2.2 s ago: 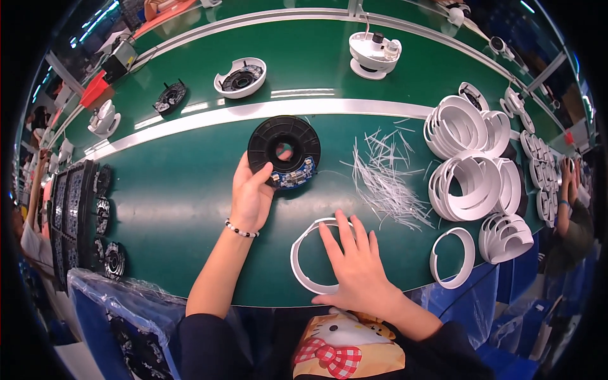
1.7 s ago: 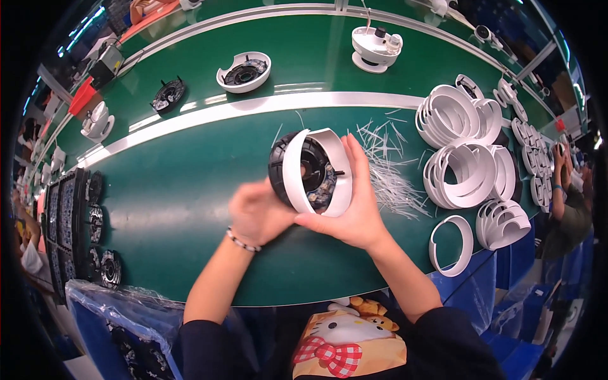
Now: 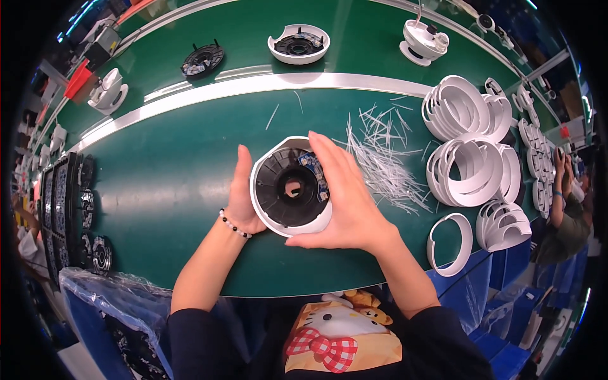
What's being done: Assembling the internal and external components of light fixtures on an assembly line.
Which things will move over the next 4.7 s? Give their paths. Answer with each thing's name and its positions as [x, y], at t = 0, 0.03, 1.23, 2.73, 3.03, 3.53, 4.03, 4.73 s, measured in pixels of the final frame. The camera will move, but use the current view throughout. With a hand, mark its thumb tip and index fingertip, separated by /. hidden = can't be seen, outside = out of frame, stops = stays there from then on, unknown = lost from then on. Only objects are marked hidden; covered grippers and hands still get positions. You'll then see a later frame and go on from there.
black disc with circuit board: [293, 187] [293, 188] [363, 38] stops
white plastic housing ring: [292, 186] [292, 187] [363, 38] stops
black disc with circuit board: [202, 62] [202, 62] [202, 62] [274, 139] [278, 142] [297, 142] [291, 186] [289, 187]
white plastic housing ring: [449, 244] [449, 244] [449, 244] [346, 239] [337, 239] [361, 202] [291, 186] [290, 187]
left hand: [230, 143]/[304, 147] [231, 144]/[304, 149] [149, 66]/[145, 70] [246, 136]/[241, 117] [251, 144]/[247, 131] [276, 161]/[270, 131] [245, 145]/[296, 143] [242, 141]/[301, 146]
right hand: [298, 234]/[316, 138] [300, 236]/[314, 138] [465, 252]/[481, 233] [381, 242]/[384, 208] [328, 279]/[352, 198] [339, 246]/[407, 163] [289, 241]/[326, 131] [294, 233]/[303, 138]

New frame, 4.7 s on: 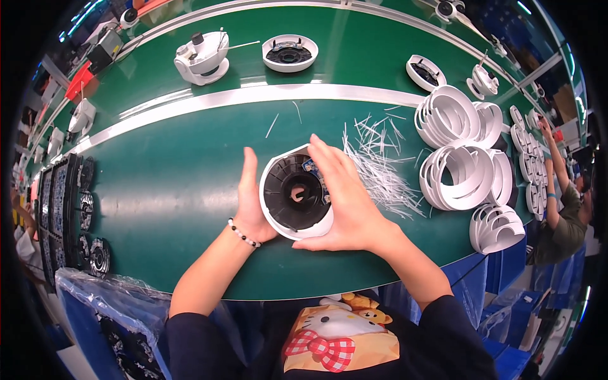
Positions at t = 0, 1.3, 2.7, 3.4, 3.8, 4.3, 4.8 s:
black disc with circuit board: [297, 193] [164, 79] [214, 62] stops
white plastic housing ring: [297, 193] [165, 82] [215, 62] stops
black disc with circuit board: [100, 256] hidden [106, 259] [160, 198] [218, 111] [235, 150] [278, 195]
white plastic housing ring: [464, 175] [463, 174] [305, 254] [295, 234] [295, 235] [310, 169] [282, 193]
left hand: [252, 147]/[308, 154] [142, 85]/[152, 83] [112, 247]/[101, 233] [154, 193]/[138, 166] [202, 87]/[204, 80] [209, 135]/[221, 125] [235, 154]/[284, 153]
right hand: [303, 236]/[314, 145] [463, 210]/[467, 194] [311, 292]/[308, 289] [311, 273]/[281, 205] [295, 275]/[282, 192] [301, 220]/[354, 109] [289, 246]/[297, 138]

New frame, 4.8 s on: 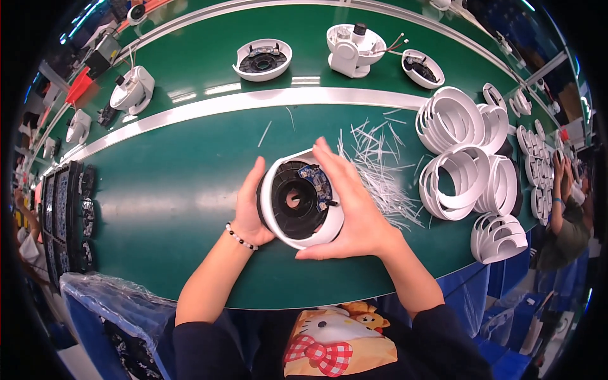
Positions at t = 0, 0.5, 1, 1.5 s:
black disc with circuit board: [295, 199] [293, 203] [295, 199] [234, 82]
white plastic housing ring: [302, 199] [294, 204] [293, 199] [236, 82]
left hand: [257, 158]/[304, 160] [253, 157]/[304, 163] [259, 175]/[296, 163] [208, 75]/[218, 71]
right hand: [306, 251]/[320, 147] [300, 248]/[308, 159] [289, 244]/[316, 152] [453, 199]/[465, 184]

